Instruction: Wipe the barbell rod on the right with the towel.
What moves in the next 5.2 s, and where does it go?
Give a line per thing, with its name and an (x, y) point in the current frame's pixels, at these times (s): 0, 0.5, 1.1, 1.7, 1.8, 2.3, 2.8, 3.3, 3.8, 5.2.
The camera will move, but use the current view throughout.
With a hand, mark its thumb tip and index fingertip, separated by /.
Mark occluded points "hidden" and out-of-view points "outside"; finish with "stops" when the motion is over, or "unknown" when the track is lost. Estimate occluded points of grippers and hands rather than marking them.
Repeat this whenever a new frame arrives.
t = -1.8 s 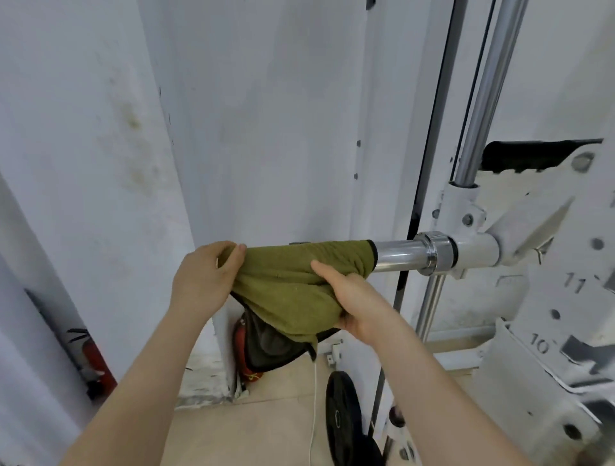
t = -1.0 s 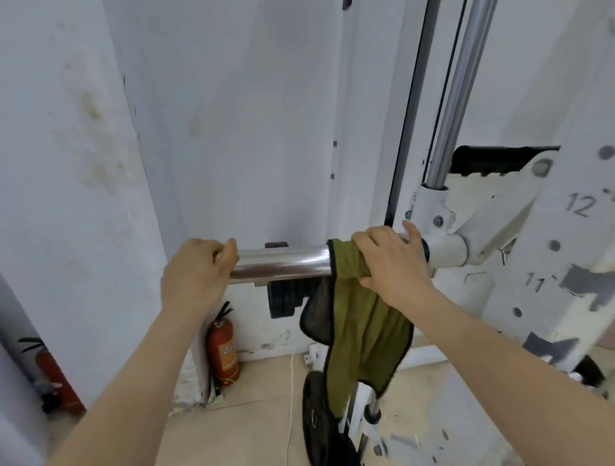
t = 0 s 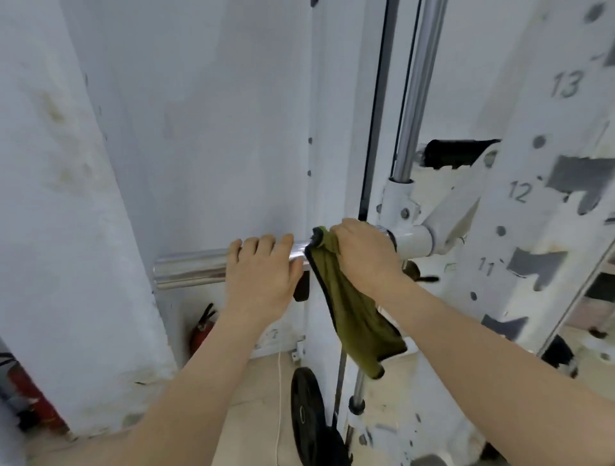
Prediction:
olive green towel with black trim: (354, 307) (329, 324) (465, 417) outside outside outside outside (577, 264) (549, 252) (540, 276)
left hand: (292, 261)/(283, 246) (277, 272)/(285, 244) (445, 354)/(444, 307) outside outside outside outside (598, 232)/(581, 225) (542, 230)/(547, 228) (522, 226)/(528, 231)
right hand: (341, 243)/(340, 249) (372, 269)/(354, 237) (514, 352)/(451, 322) outside outside outside outside (601, 234)/(592, 227) (591, 222)/(596, 221) (548, 235)/(527, 210)

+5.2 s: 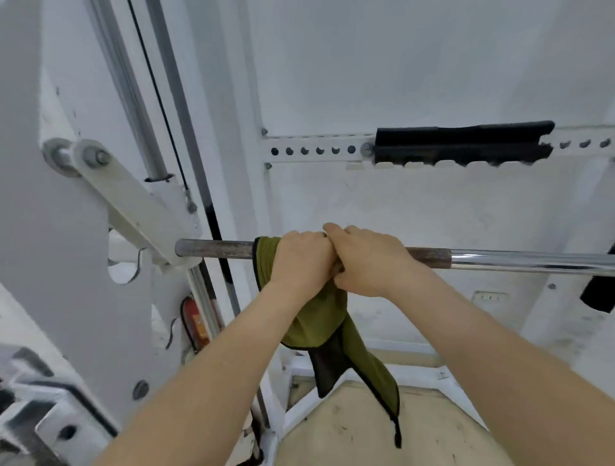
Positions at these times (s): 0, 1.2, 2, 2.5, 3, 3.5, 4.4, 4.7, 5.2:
olive green towel with black trim: (322, 322) (223, 306) (292, 268) (406, 304) (412, 319) outside outside outside outside
left hand: (329, 249)/(326, 257) (202, 326)/(215, 286) (217, 253)/(233, 216) (336, 274)/(350, 237) (395, 266)/(401, 227) outside (573, 266)/(564, 267) (581, 263)/(569, 263) outside
right hand: (339, 268)/(328, 228) (199, 250)/(190, 250) (239, 243)/(240, 246) (383, 260)/(400, 261) (401, 249)/(400, 257) outside outside outside outside

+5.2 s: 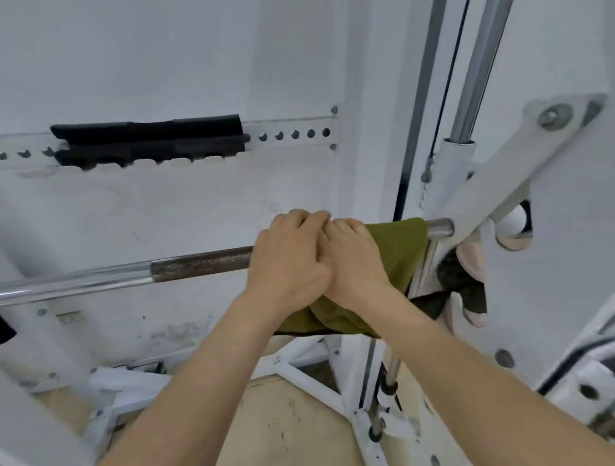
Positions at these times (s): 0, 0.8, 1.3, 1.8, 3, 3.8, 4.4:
olive green towel with black trim: (370, 279) (414, 274) (412, 271) (401, 285) (316, 269) (325, 288) (332, 288)
left hand: (322, 249)/(328, 208) (442, 256)/(427, 251) (401, 237)/(405, 223) (375, 230)/(383, 225) (264, 283)/(266, 258) (296, 245)/(306, 238) (282, 273)/(300, 252)
right hand: (308, 251)/(308, 231) (437, 286)/(453, 246) (421, 276)/(434, 241) (431, 258)/(434, 209) (361, 229)/(358, 229) (390, 220)/(383, 221) (398, 218)/(398, 230)

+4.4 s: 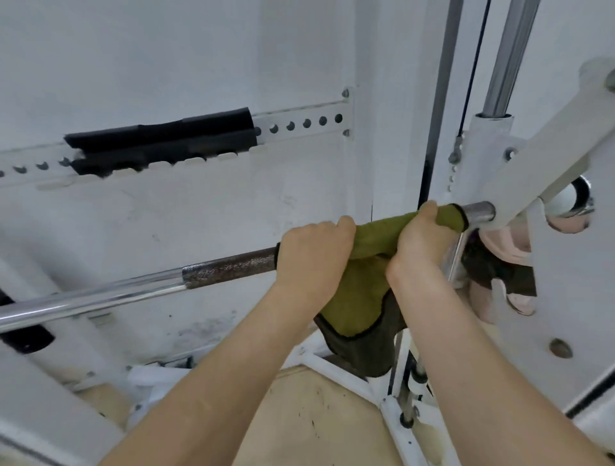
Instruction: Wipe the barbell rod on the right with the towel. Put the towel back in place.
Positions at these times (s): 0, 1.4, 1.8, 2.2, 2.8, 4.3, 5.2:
olive green towel with black trim: (365, 283) outside outside outside outside outside outside
left hand: (311, 271)/(331, 249) outside outside outside outside outside outside
right hand: (432, 206)/(430, 218) outside outside outside outside outside outside

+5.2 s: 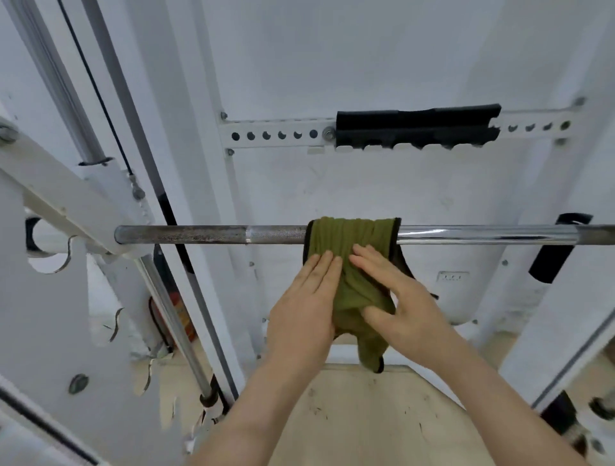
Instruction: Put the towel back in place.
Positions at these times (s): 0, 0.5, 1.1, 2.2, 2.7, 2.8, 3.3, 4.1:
olive green towel with black trim: (354, 279) (358, 283) (335, 333) outside outside hidden hidden outside
left hand: (328, 302)/(341, 255) (316, 225)/(308, 236) (288, 244)/(298, 248) outside unknown
right hand: (364, 299)/(344, 257) (387, 237)/(379, 267) (387, 255)/(375, 258) outside/(344, 443) (337, 460)/outside outside outside outside

